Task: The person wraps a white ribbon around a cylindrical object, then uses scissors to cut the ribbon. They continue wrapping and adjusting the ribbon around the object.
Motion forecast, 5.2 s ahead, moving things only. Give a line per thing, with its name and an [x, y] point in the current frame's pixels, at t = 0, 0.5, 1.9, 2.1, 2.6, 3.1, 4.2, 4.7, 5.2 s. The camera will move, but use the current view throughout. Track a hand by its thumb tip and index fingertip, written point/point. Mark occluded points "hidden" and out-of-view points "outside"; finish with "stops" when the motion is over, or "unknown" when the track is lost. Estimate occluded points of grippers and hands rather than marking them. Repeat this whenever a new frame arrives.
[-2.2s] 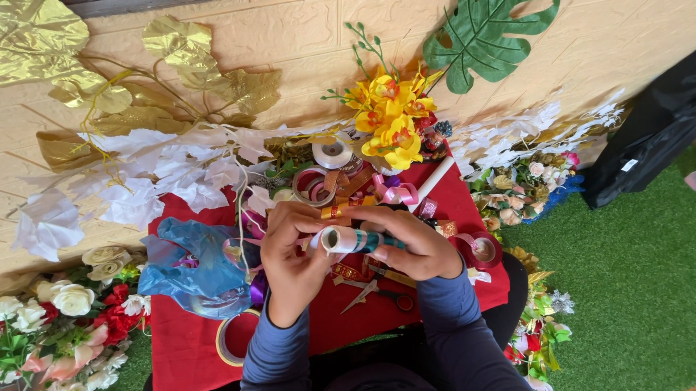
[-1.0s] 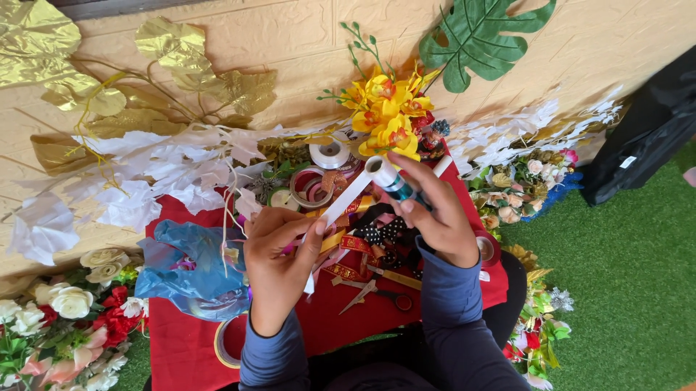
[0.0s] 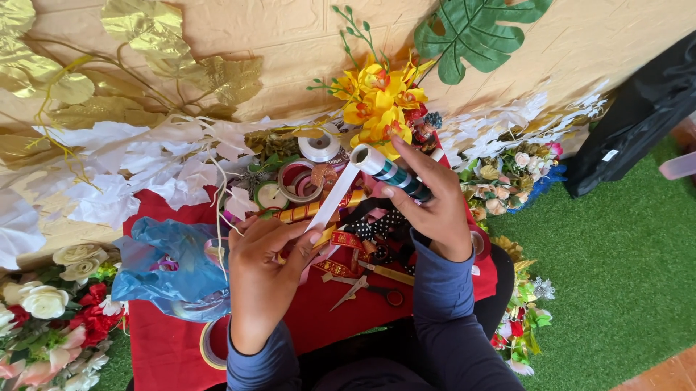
teal striped tube: [394, 175] [400, 181] [384, 209] [386, 198] [387, 182] [387, 180] [384, 225] [376, 242] [374, 242]
white ribbon strip: [336, 195] [329, 186] [338, 210] [336, 205] [346, 194] [343, 196] [339, 218] [333, 235] [331, 231]
left hand: [318, 236]/[315, 226] [296, 214]/[292, 200] [327, 210]/[331, 204] [337, 211]/[337, 204] [343, 215]/[345, 206] [343, 219]/[346, 222] [330, 215]/[343, 189] [325, 217]/[340, 211] [337, 209]/[345, 203]
right hand: [385, 189]/[398, 141] [394, 189]/[389, 157] [372, 219]/[359, 178] [374, 209]/[363, 169] [367, 191]/[365, 158] [364, 183]/[364, 161] [372, 233]/[348, 212] [363, 255]/[342, 226] [357, 255]/[331, 234]

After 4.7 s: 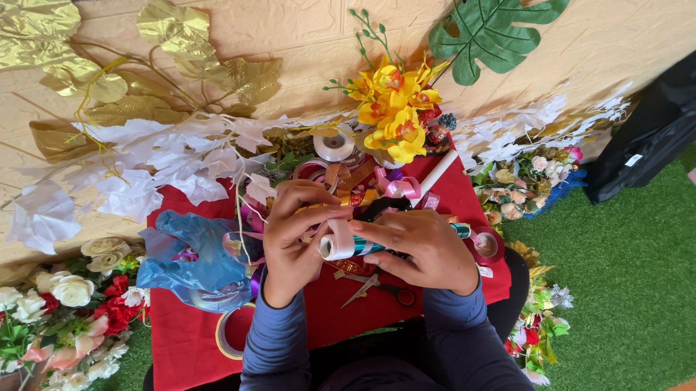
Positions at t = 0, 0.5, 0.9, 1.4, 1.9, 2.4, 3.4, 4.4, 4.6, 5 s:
teal striped tube: [383, 242] [381, 242] [390, 228] [390, 226] [389, 228] [390, 228] [397, 221] [377, 195] [364, 194] [352, 206]
white ribbon strip: [340, 235] [338, 230] [335, 207] [343, 215] [344, 216] [344, 219] [356, 218] [336, 205] [327, 203] [304, 216]
left hand: [333, 216]/[348, 211] [345, 209]/[352, 203] [314, 208]/[320, 192] [350, 229]/[331, 223] [344, 225]/[326, 227] [349, 230]/[330, 231] [334, 213]/[340, 198] [341, 212]/[338, 213] [334, 205]/[328, 208] [322, 203]/[301, 219]
right hand: [370, 255]/[349, 226] [363, 255]/[338, 233] [380, 236]/[354, 213] [376, 234]/[353, 210] [375, 237]/[355, 204] [379, 236]/[351, 210] [390, 228]/[363, 197] [365, 205]/[353, 176] [353, 201]/[346, 172] [337, 209]/[333, 187]

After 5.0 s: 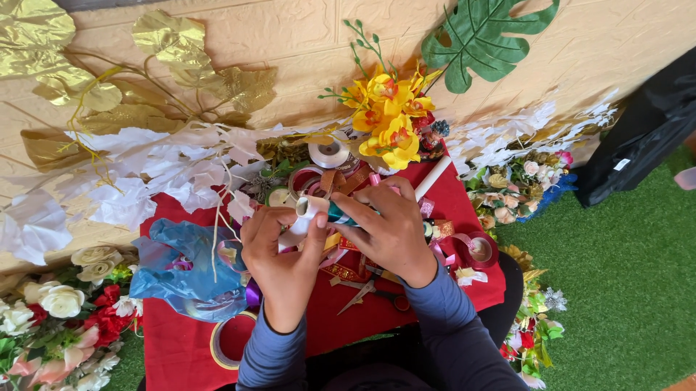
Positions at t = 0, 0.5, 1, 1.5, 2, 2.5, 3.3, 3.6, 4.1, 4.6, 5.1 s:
teal striped tube: [350, 215] [336, 224] [339, 235] [363, 209] [375, 182] [376, 181] [367, 198] [370, 223] [365, 247] [357, 245] [370, 233]
white ribbon strip: [302, 225] [308, 232] [306, 234] [321, 211] [343, 195] [347, 196] [339, 219] [306, 216] [309, 237] [319, 221] [334, 206]
left hand: [321, 213]/[300, 228] [332, 219]/[316, 225] [326, 224]/[315, 217] [323, 216]/[319, 205] [342, 220]/[341, 220] [345, 222]/[339, 230] [344, 249]/[343, 243] [305, 223]/[303, 210] [306, 221]/[309, 218] [297, 214]/[318, 201] [316, 235]/[332, 209]
right hand: [335, 217]/[332, 196] [321, 247]/[322, 203] [336, 240]/[328, 205] [342, 218]/[339, 189] [355, 184]/[362, 157] [354, 183]/[377, 148] [340, 200]/[358, 188] [322, 235]/[325, 208] [322, 271]/[303, 248] [342, 265]/[330, 240] [356, 255]/[349, 226]

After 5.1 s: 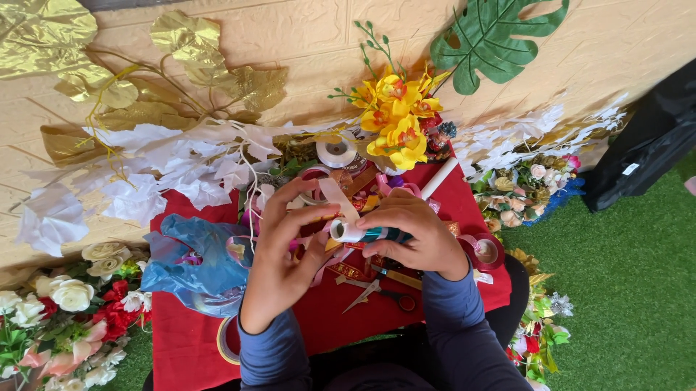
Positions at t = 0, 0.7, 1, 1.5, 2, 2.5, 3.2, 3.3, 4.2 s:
teal striped tube: [376, 232] [375, 245] [390, 236] [398, 230] [401, 219] [405, 230] [404, 218] [399, 212] [382, 202]
white ribbon strip: [340, 204] [346, 235] [359, 226] [363, 211] [362, 223] [358, 206] [367, 224] [363, 224] [345, 197]
left hand: [323, 233]/[339, 208] [330, 233]/[348, 216] [336, 226]/[338, 221] [357, 236]/[336, 187] [352, 231]/[353, 231] [326, 203]/[333, 203] [356, 244]/[361, 242] [354, 242]/[358, 240] [339, 240]/[343, 231]
right hand: [362, 254]/[356, 225] [369, 270]/[360, 239] [381, 260]/[377, 226] [405, 248]/[399, 215] [410, 237]/[394, 194] [417, 231]/[391, 182] [410, 219]/[396, 180] [403, 218]/[389, 178] [361, 213]/[376, 191]

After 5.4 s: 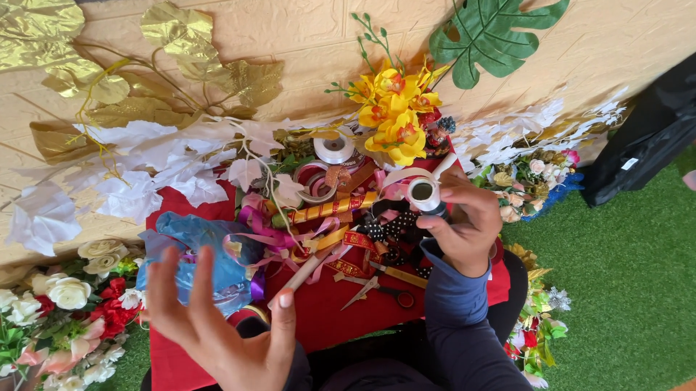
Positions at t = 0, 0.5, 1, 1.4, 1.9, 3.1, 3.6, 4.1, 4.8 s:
teal striped tube: [431, 204] [422, 243] [441, 224] [434, 189] [468, 176] [452, 196] [430, 191] [302, 257] [297, 289]
white ribbon strip: [405, 175] [396, 221] [408, 206] [407, 187] [444, 136] [433, 156] [419, 154] [292, 246] [273, 276]
left hand: [284, 291]/[209, 252] [391, 273]/[348, 213] [374, 248]/[375, 244] [372, 301]/[378, 298] [117, 305]/[129, 300] [320, 308]/[246, 268] [198, 372]/[184, 356] [287, 286]/[270, 261] [267, 293]/[268, 282]
right hand: [420, 219]/[446, 196] [423, 269]/[440, 236] [439, 246]/[458, 215] [430, 207]/[450, 178] [468, 168]/[493, 140] [450, 204]/[479, 181] [420, 201]/[451, 179] [287, 263]/[291, 260] [274, 299]/[272, 297]

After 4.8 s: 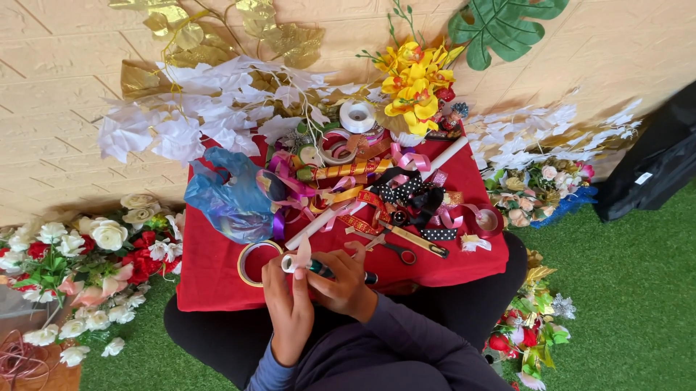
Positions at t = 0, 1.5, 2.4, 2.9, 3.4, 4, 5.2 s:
teal striped tube: [324, 269] [262, 304] [259, 307] [259, 311] [260, 308] [259, 310] [275, 324]
white ribbon strip: [303, 254] [252, 270] [247, 274] [249, 277] [250, 280] [257, 295] [282, 310]
black-handled scissors: [387, 245] [387, 244] [384, 248] [356, 254] [354, 253] [370, 255] [332, 288]
left hand: [297, 268]/[297, 260] [238, 285]/[248, 274] [234, 288]/[243, 278] [235, 292]/[244, 282] [236, 295]/[242, 279] [243, 319]/[252, 306] [265, 331]/[277, 320]
right hand: [302, 276]/[301, 272] [409, 255]/[409, 238] [420, 234]/[414, 230] [374, 242]/[371, 235] [380, 264]/[369, 241] [381, 286]/[376, 263] [365, 310]/[333, 301]

